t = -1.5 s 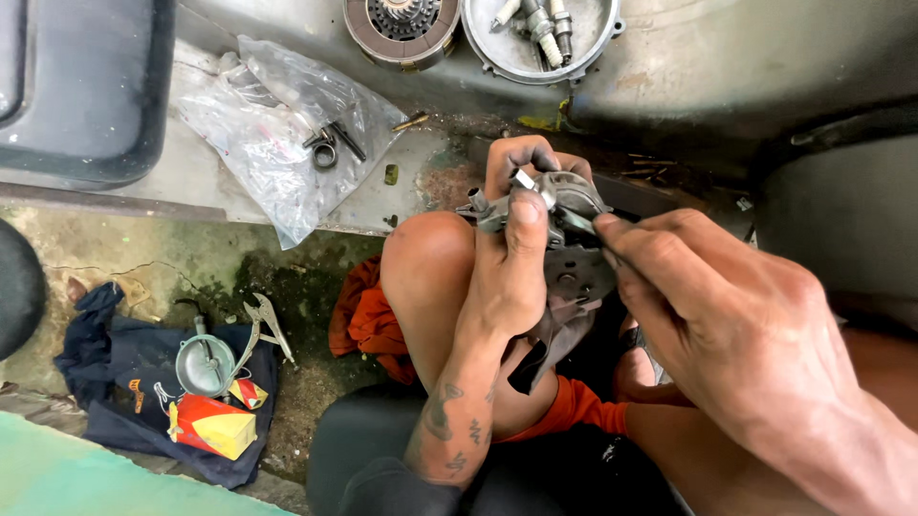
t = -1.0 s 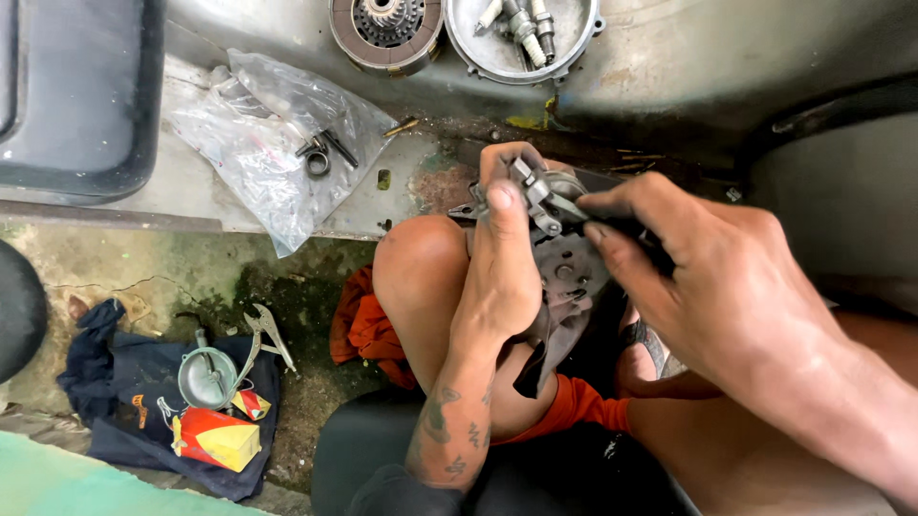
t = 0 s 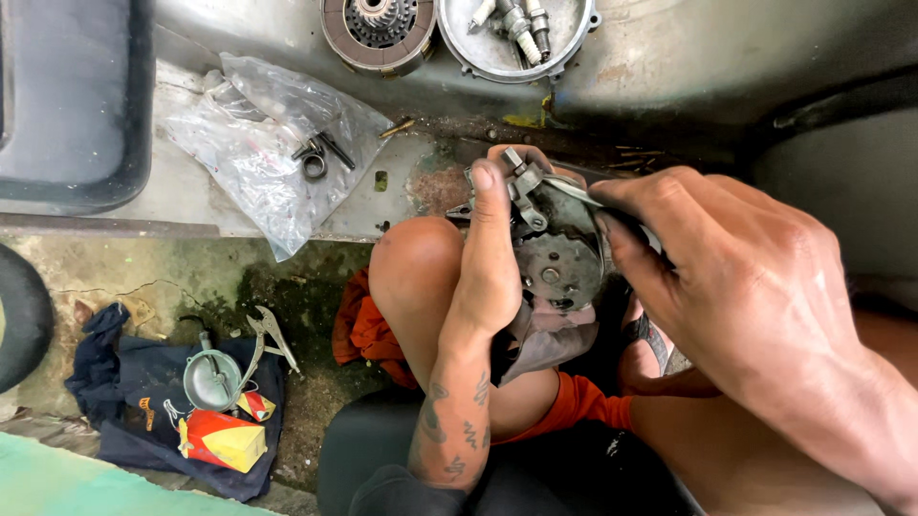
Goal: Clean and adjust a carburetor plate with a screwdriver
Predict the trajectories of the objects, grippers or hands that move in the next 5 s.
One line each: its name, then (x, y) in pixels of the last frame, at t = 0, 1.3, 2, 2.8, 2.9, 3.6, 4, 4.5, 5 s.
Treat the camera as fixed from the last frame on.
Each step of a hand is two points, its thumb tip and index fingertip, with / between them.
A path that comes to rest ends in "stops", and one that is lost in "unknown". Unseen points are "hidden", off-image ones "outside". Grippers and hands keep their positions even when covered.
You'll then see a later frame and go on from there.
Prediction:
metal carburetor assembly with notched plate: (552, 239) (551, 234) (535, 238) (547, 252) (541, 254) (507, 253) (516, 246) (524, 247) (515, 256)
flat screwdriver with black handle: (614, 211) (596, 226) (612, 234) (590, 238) (593, 240) (608, 254) (558, 256) (559, 252) (550, 261)
dirty gray-brown rag: (552, 338) (549, 331) (540, 332) (547, 351) (540, 356) (513, 347) (525, 335) (533, 335) (528, 345)
left hand: (476, 170)/(547, 177) (495, 173)/(548, 167) (466, 189)/(530, 174) (490, 196)/(556, 191) (478, 192)/(547, 191) (419, 200)/(516, 187) (439, 215)/(528, 186) (461, 222)/(536, 187) (437, 226)/(531, 196)
right hand: (619, 220)/(610, 195) (610, 248)/(602, 216) (617, 246)/(599, 208) (594, 249)/(578, 221) (582, 246)/(575, 220) (600, 269)/(586, 228) (589, 288)/(566, 244) (596, 292)/(564, 247) (580, 288)/(560, 254)

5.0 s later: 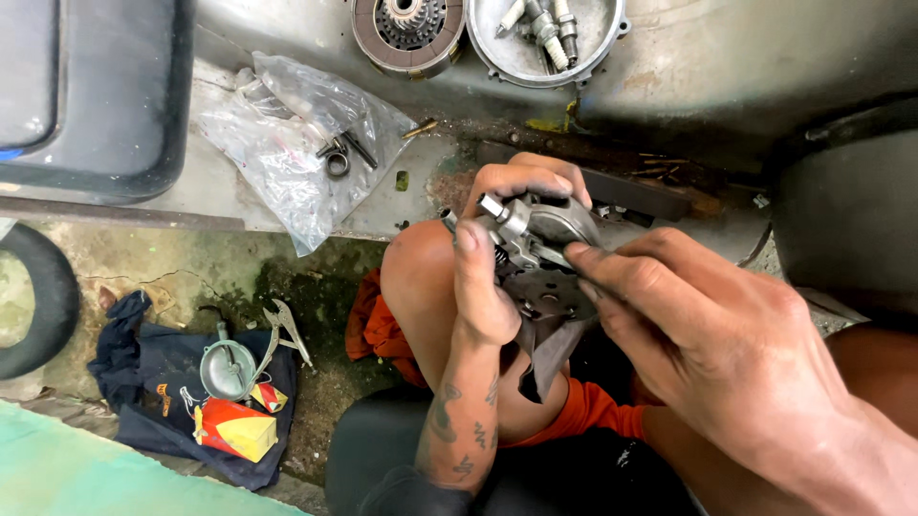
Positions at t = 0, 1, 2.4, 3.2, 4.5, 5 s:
metal carburetor assembly with notched plate: (542, 259) (489, 265) (563, 169) (585, 178) (569, 156) (557, 161)
flat screwdriver with black handle: (574, 265) (683, 253) (669, 219) (695, 189) (668, 207) (671, 209)
dirty gray-brown rag: (552, 348) (536, 353) (560, 300) (587, 309) stops
left hand: (466, 226)/(559, 200) (390, 208)/(505, 201) (523, 206)/(496, 155) (574, 227)/(529, 151) (565, 198)/(517, 134) (546, 203)/(503, 137)
right hand: (604, 293)/(584, 259) (655, 254)/(655, 215) (624, 228)/(647, 153) (662, 191)/(659, 155) (677, 234)/(678, 181) (678, 224)/(679, 179)

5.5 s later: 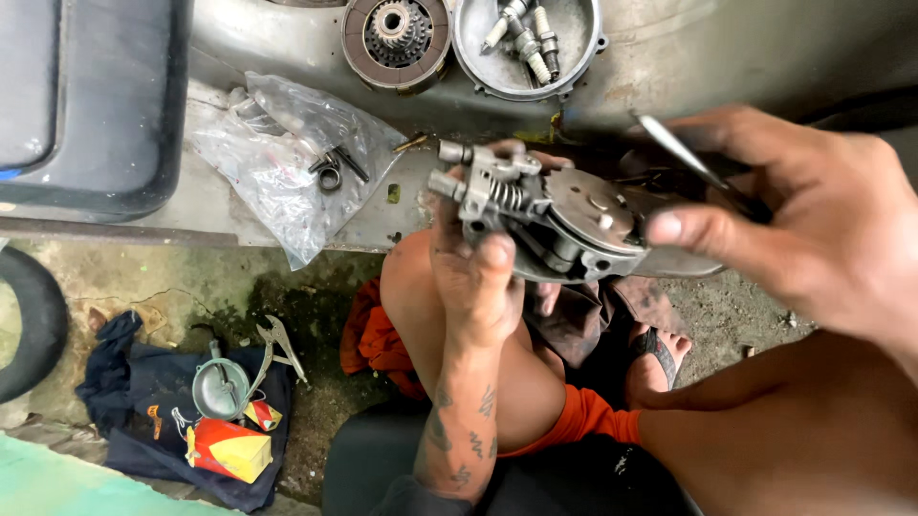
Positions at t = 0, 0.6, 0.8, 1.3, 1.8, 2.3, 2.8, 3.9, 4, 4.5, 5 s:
metal carburetor assembly with notched plate: (552, 212) (550, 208) (549, 209) (553, 205) (550, 209) (529, 204) (530, 199) (536, 225) (539, 226) (537, 219) (535, 208)
flat screwdriver with black handle: (703, 169) (630, 176) (626, 172) (623, 169) (625, 182) (621, 214) (621, 207) (625, 208) (624, 210) (617, 209) (623, 191)
left hand: (498, 244)/(501, 151) (512, 226)/(494, 165) (513, 220)/(506, 173) (512, 216)/(505, 161) (518, 218)/(513, 164) (509, 202)/(493, 166) (507, 201)/(497, 155) (491, 242)/(510, 173) (495, 243)/(506, 176) (502, 238)/(500, 166) (496, 233)/(484, 167)
right hand: (652, 239)/(652, 139) (633, 239)/(575, 178) (616, 240)/(595, 185) (603, 242)/(575, 160) (592, 255)/(586, 182) (602, 212)/(585, 174) (606, 226)/(589, 169) (577, 309)/(573, 192) (581, 312)/(568, 191) (586, 290)/(563, 187) (586, 262)/(586, 165)

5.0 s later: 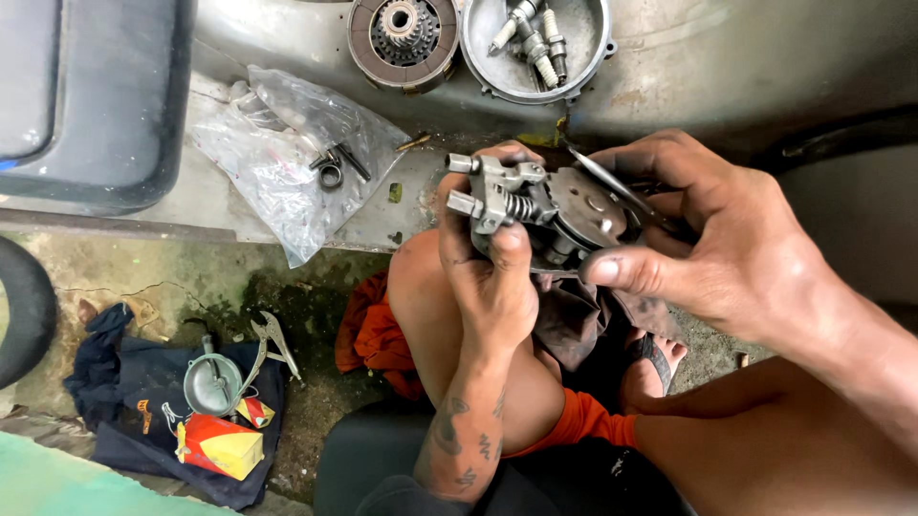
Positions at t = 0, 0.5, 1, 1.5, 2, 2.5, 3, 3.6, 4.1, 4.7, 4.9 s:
metal carburetor assembly with notched plate: (545, 212) (539, 227) (564, 196) (574, 200) (564, 221) (552, 198) (552, 193) (553, 198) (547, 194) (549, 204) (549, 208)
flat screwdriver with black handle: (634, 198) (622, 220) (659, 171) (657, 183) (652, 193) (700, 205) (605, 274) (607, 281) (626, 276) (634, 289) (628, 297)
left hand: (507, 237)/(495, 169) (464, 231)/(519, 169) (533, 241)/(510, 158) (501, 213)/(506, 160) (484, 259)/(491, 180) (471, 226)/(491, 169) (511, 217)/(488, 156) (522, 214)/(463, 160) (509, 214)/(464, 167) (537, 229)/(477, 168) (536, 238)/(483, 188)
right hand: (594, 268)/(597, 170) (587, 313)/(579, 178) (645, 224)/(616, 139) (617, 253)/(600, 155) (593, 276)/(601, 177) (602, 265)/(657, 168) (600, 272)/(584, 236) (593, 279)/(588, 236) (588, 261)/(608, 223) (587, 272)/(593, 238) (594, 274)/(597, 246)

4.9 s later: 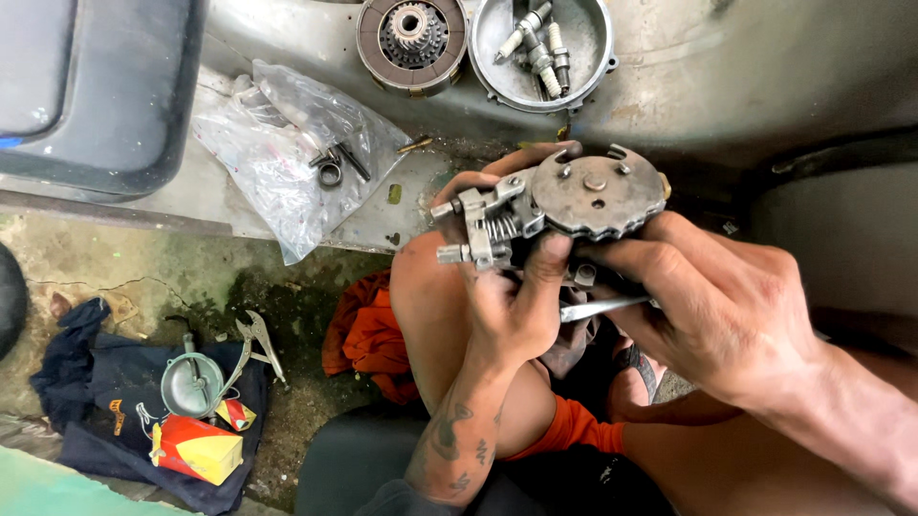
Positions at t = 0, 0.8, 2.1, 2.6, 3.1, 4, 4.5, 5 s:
metal carburetor assembly with notched plate: (564, 211) (574, 203) (615, 249) (628, 234) (609, 212) (614, 211) (584, 215) (585, 220)
flat screwdriver with black handle: (634, 300) (660, 288) (698, 226) (708, 205) (683, 349) (639, 338) (730, 252) (711, 271)
left hand: (555, 237)/(502, 188) (561, 220)/(520, 165) (609, 268)/(569, 200) (594, 266)/(583, 201) (557, 238)/(548, 183) (565, 233)/(555, 176) (535, 222)/(525, 159) (534, 230)/(533, 169)
right hand: (602, 277)/(606, 250) (599, 269)/(620, 244) (646, 317)/(625, 200) (644, 296)/(655, 186) (610, 303)/(628, 233) (600, 282)/(606, 247) (662, 225)/(668, 179) (697, 211)/(663, 192)

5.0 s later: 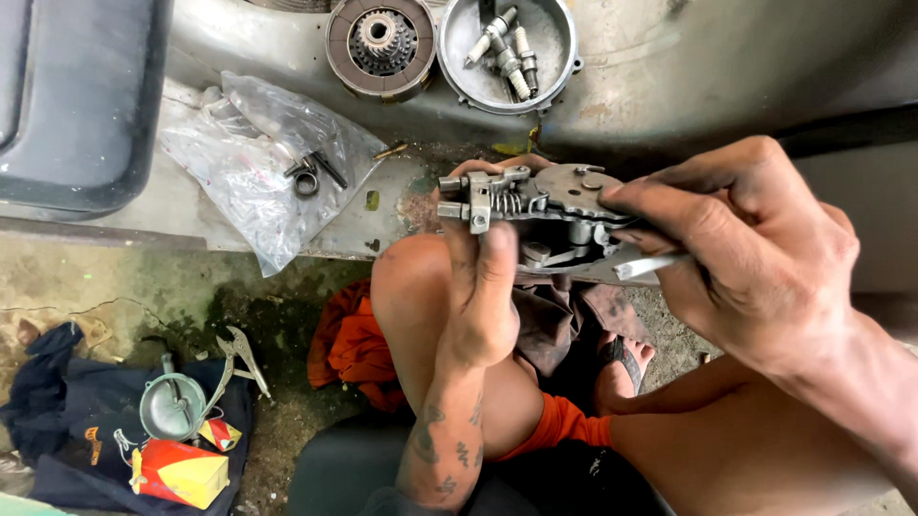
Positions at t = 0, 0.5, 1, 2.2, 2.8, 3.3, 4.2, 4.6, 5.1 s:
metal carburetor assembly with notched plate: (551, 215) (533, 204) (559, 238) (561, 235) (538, 227) (492, 239) (543, 262) (504, 220) (479, 230)
flat screwdriver with black handle: (671, 258) (667, 225) (659, 228) (649, 214) (628, 235) (627, 248) (626, 168) (611, 197) (596, 265)
left hand: (502, 227)/(499, 168) (519, 226)/(486, 165) (523, 258)/(520, 183) (490, 243)/(513, 188) (531, 249)/(517, 147) (426, 217)/(487, 159) (490, 197)/(571, 193) (438, 192)/(503, 149) (431, 225)/(472, 172)
right hand: (655, 201)/(622, 184) (596, 232)/(612, 183) (603, 319)/(584, 178) (606, 300)/(587, 189) (567, 317)/(594, 182) (583, 300)/(590, 177) (605, 187)/(581, 176) (615, 216)/(589, 151) (596, 277)/(585, 240)

